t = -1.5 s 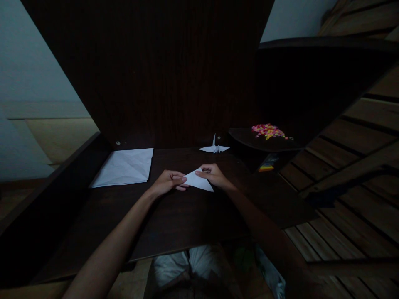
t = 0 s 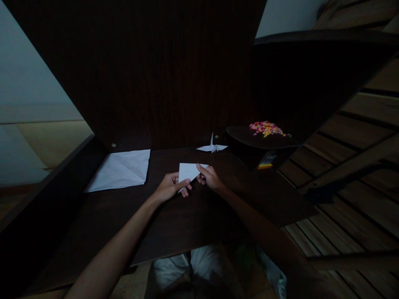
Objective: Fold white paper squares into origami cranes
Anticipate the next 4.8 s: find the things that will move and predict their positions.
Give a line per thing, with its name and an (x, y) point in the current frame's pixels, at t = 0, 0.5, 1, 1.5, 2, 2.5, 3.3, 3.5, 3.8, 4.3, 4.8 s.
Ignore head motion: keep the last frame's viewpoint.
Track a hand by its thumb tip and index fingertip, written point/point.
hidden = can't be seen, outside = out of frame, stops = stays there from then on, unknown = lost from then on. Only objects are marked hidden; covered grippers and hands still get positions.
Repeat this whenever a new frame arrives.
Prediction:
white origami paper square: (188, 172) (186, 177) (188, 173) (196, 169) (191, 176) (188, 180) (189, 173) (189, 172) (188, 169) (189, 170) (180, 167)
left hand: (193, 182)/(190, 183) (195, 184)/(194, 188) (194, 181)/(196, 186) (194, 184)/(197, 193) (195, 183)/(197, 192) (190, 175)/(195, 184) (191, 176)/(190, 176) (188, 174)/(179, 163) (187, 176)/(182, 168) (188, 178)/(183, 168) (174, 166)/(175, 170)

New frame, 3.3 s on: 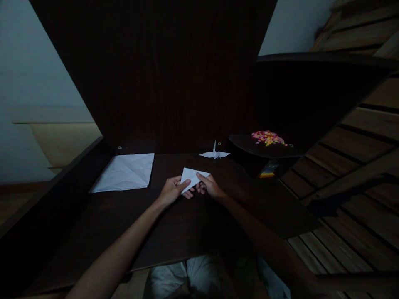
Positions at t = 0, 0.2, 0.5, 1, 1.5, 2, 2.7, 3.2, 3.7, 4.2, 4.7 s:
white origami paper square: (191, 178) (191, 177) (191, 174) (191, 174) (183, 171) (183, 173) (188, 184) (191, 176) (184, 180) (191, 180) (194, 180)
left hand: (193, 181)/(192, 181) (190, 179)/(182, 168) (190, 181)/(185, 172) (190, 183)/(186, 173) (177, 170)/(178, 174) (178, 170)/(178, 171) (182, 174)/(181, 169) (184, 180)/(184, 169) (177, 169)/(176, 168) (194, 189)/(187, 173) (195, 190)/(194, 173)
right hand: (196, 173)/(196, 185) (195, 174)/(195, 186) (197, 173)/(196, 182) (195, 174)/(198, 184) (195, 176)/(197, 185) (198, 181)/(196, 186) (194, 184)/(196, 186) (197, 175)/(201, 178) (195, 180)/(197, 183) (196, 175)/(199, 179) (194, 179)/(200, 183)

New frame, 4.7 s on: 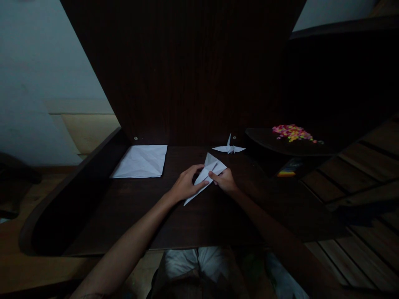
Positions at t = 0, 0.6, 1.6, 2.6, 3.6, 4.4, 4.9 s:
white origami paper square: (207, 174) (199, 158) (203, 172) (198, 172) (200, 174) (201, 168) (202, 170)
left hand: (208, 183)/(207, 167) (179, 157)/(176, 156) (190, 174)/(188, 169) (183, 158)/(179, 171) (196, 190)/(209, 188) (180, 169)/(171, 152) (191, 179)/(188, 172)
right hand: (207, 172)/(213, 177) (217, 165)/(220, 165) (212, 171)/(212, 170) (211, 175)/(211, 173) (221, 160)/(216, 161) (214, 168)/(215, 163) (210, 176)/(211, 173)

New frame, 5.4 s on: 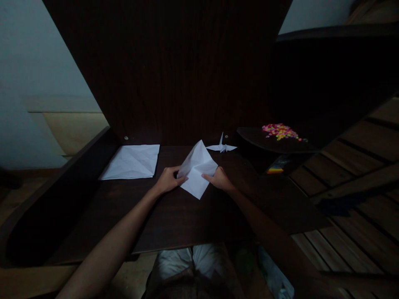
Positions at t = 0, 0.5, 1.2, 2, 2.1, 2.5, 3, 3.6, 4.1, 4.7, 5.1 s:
white origami paper square: (198, 170) (194, 173) (192, 179) (195, 180) (195, 181) (194, 182) (194, 183) (193, 182) (192, 181) (192, 180) (189, 179)
left hand: (185, 178)/(186, 171) (183, 188)/(189, 185) (181, 184)/(189, 169) (192, 183)/(193, 178) (192, 184)/(193, 176) (193, 185)/(194, 168) (196, 185)/(195, 169) (195, 189)/(194, 168) (185, 191)/(192, 172) (183, 190)/(190, 174) (182, 187)/(186, 176)
right hand: (203, 176)/(204, 169) (202, 179)/(202, 179) (201, 183)/(194, 181) (201, 176)/(195, 173) (201, 178)/(194, 173) (196, 183)/(192, 171) (194, 194)/(195, 173) (199, 184)/(195, 174) (201, 177)/(196, 176) (202, 179)/(194, 174) (202, 182)/(192, 173)

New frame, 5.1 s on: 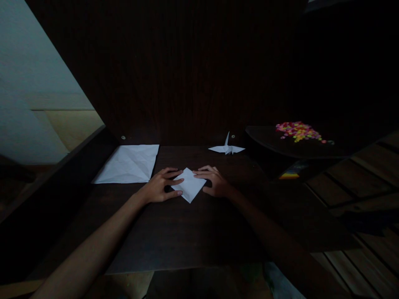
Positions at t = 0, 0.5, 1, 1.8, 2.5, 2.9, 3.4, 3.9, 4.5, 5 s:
white origami paper square: (189, 184) (186, 178) (190, 181) (196, 188) (195, 191) (194, 189) (195, 184) (193, 181) (194, 182) (198, 187)
left hand: (180, 193)/(186, 181) (182, 190)/(184, 176) (186, 189)/(191, 184) (183, 185)/(190, 171) (190, 191)/(196, 184) (183, 191)/(192, 184) (191, 194)/(189, 181) (193, 199)/(193, 182) (188, 193)/(193, 186) (191, 194)/(193, 192)
right hand: (203, 188)/(192, 178) (203, 187)/(194, 180) (199, 182)/(200, 184) (201, 190)/(195, 168) (197, 190)/(196, 187) (198, 195)/(194, 185) (198, 187)/(196, 182) (200, 189)/(194, 180) (206, 191)/(195, 183) (201, 184)/(200, 176)

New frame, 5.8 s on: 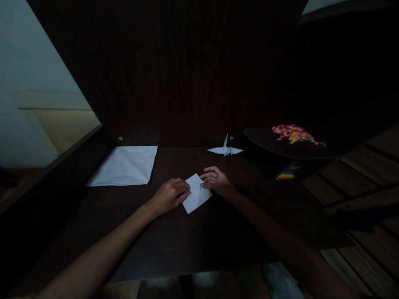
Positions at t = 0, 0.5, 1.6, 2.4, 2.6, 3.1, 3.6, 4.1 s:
white origami paper square: (196, 193) (194, 193) (197, 177) (193, 186) (193, 186) (193, 185) (194, 186) (196, 191)
left hand: (190, 194)/(192, 194) (191, 192)/(192, 185) (186, 176)/(185, 173) (185, 199)/(188, 195) (187, 200)/(191, 194) (190, 196)/(194, 191) (187, 193)/(194, 194) (184, 197)/(193, 202)
right hand: (201, 186)/(206, 172) (198, 194)/(199, 179) (203, 179)/(206, 178) (200, 207)/(199, 191) (199, 208)/(199, 192) (200, 188)/(203, 191) (199, 194)/(199, 187) (199, 189)/(198, 176)

